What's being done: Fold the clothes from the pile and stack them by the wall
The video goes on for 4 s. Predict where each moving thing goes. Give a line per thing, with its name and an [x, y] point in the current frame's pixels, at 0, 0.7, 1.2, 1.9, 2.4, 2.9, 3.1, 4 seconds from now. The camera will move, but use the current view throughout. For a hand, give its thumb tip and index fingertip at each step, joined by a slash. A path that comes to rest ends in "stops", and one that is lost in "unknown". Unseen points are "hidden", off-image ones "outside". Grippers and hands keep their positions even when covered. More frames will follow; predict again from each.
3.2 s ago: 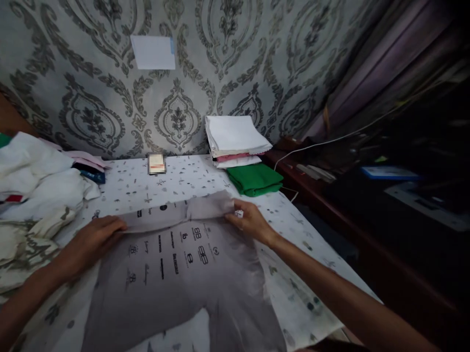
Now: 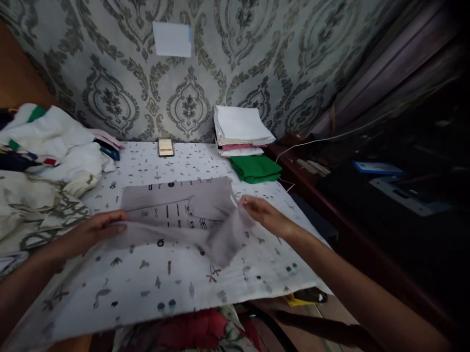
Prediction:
gray printed T-shirt: [184, 215] [181, 208] [181, 208] [182, 208] [189, 209] [204, 205] [204, 205] [203, 210]
left hand: [128, 226]/[128, 230] [135, 219]/[128, 212] [132, 216]/[126, 211] [126, 213]/[122, 202] [229, 189]/[237, 189] [228, 187]/[223, 186] [228, 185]/[223, 182] [234, 196]/[232, 193]
right hand: [237, 209]/[239, 214] [237, 209]/[237, 195] [243, 220]/[244, 207] [251, 213]/[248, 208] [250, 223]/[249, 217] [256, 217]/[250, 215] [255, 214]/[249, 212] [257, 210]/[249, 210]

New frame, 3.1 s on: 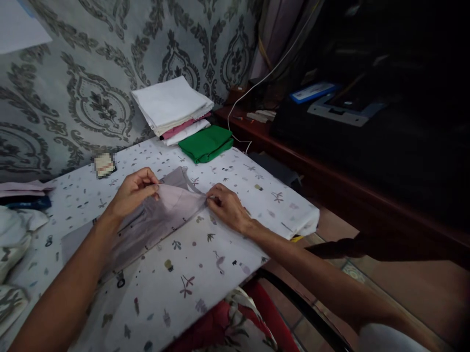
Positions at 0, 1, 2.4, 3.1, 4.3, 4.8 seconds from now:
gray printed T-shirt: [143, 223] [143, 229] [130, 233] [130, 235] [143, 230] [141, 226]
left hand: [161, 187]/[157, 186] [173, 195]/[173, 192] [198, 227]/[202, 220] [192, 223]/[200, 224] [189, 195]/[182, 199] [175, 184]/[167, 184]
right hand: [210, 199]/[204, 200] [208, 196]/[203, 198] [200, 206]/[210, 199] [211, 204]/[209, 198] [216, 208]/[213, 213] [210, 206]/[213, 210]

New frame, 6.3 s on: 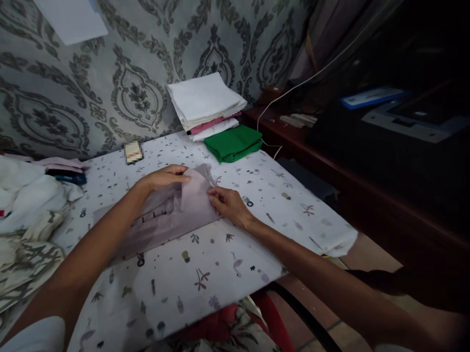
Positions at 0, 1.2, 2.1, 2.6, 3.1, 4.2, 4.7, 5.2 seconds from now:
left hand: [192, 181]/[192, 181] [169, 213]/[164, 213] [133, 233]/[129, 239] [92, 244]/[90, 248] [89, 249]/[91, 243] [106, 247]/[105, 227] [95, 218]/[91, 220] [95, 212]/[92, 216]
right hand: [211, 198]/[205, 195] [209, 200]/[203, 193] [177, 206]/[174, 191] [178, 206]/[174, 192] [179, 202]/[175, 192] [204, 199]/[200, 188] [100, 290]/[104, 275] [111, 256]/[103, 257]

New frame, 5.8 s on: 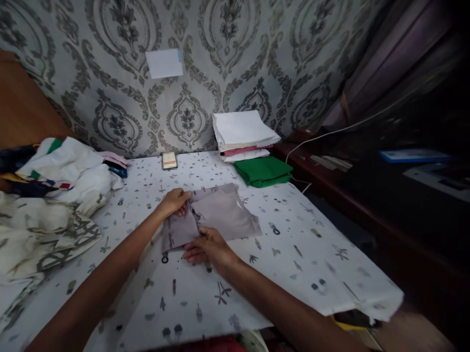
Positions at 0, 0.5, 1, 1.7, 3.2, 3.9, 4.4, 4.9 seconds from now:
gray printed T-shirt: [209, 215] [209, 212] [210, 214] [209, 216] [226, 208] [230, 207] [229, 209] [222, 209]
left hand: [190, 195]/[188, 199] [188, 213]/[189, 200] [191, 219]/[192, 204] [190, 192]/[187, 183] [213, 179]/[209, 182] [237, 200]/[233, 188] [241, 203]/[232, 190] [214, 187]/[217, 184]
right hand: [185, 237]/[194, 236] [202, 217]/[194, 213] [191, 211]/[187, 205] [173, 240]/[180, 220] [227, 194]/[208, 185] unknown

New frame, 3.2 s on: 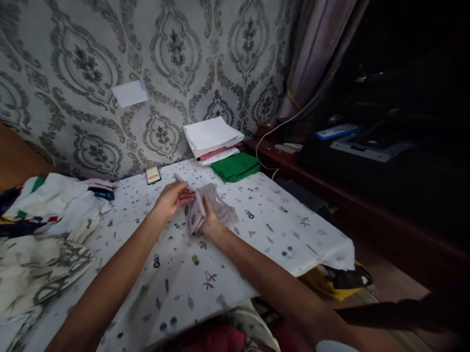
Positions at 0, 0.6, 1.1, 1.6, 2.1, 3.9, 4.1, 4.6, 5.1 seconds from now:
gray printed T-shirt: [204, 206] [210, 205] [209, 207] [203, 208] [206, 207] [204, 209] [206, 207] [209, 208] [212, 194]
left hand: [187, 183]/[185, 187] [213, 197]/[210, 188] [218, 199]/[210, 189] [193, 190]/[196, 188] [191, 187]/[189, 191] [196, 252]/[204, 242] [199, 242]/[200, 243] [209, 219]/[203, 222] [194, 196]/[188, 195]

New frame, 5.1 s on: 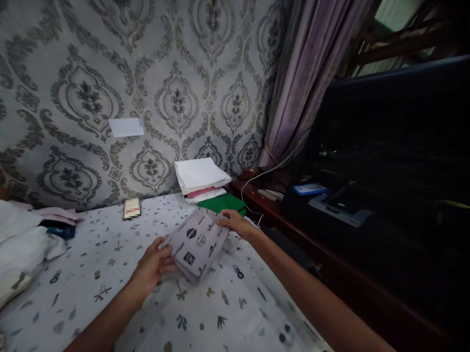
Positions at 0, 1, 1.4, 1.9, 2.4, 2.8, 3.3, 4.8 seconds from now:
gray printed T-shirt: [197, 243] [233, 208] [229, 208] [222, 207] stops
plain white garment: [21, 249] [21, 249] [21, 249] [21, 249] [1, 249] outside [113, 320] [44, 348]
left hand: [176, 245]/[169, 243] [199, 210]/[196, 206] [130, 249]/[134, 247] [62, 260]/[74, 251] outside outside outside unknown
right hand: [217, 222]/[220, 219] [214, 204]/[217, 197] unknown

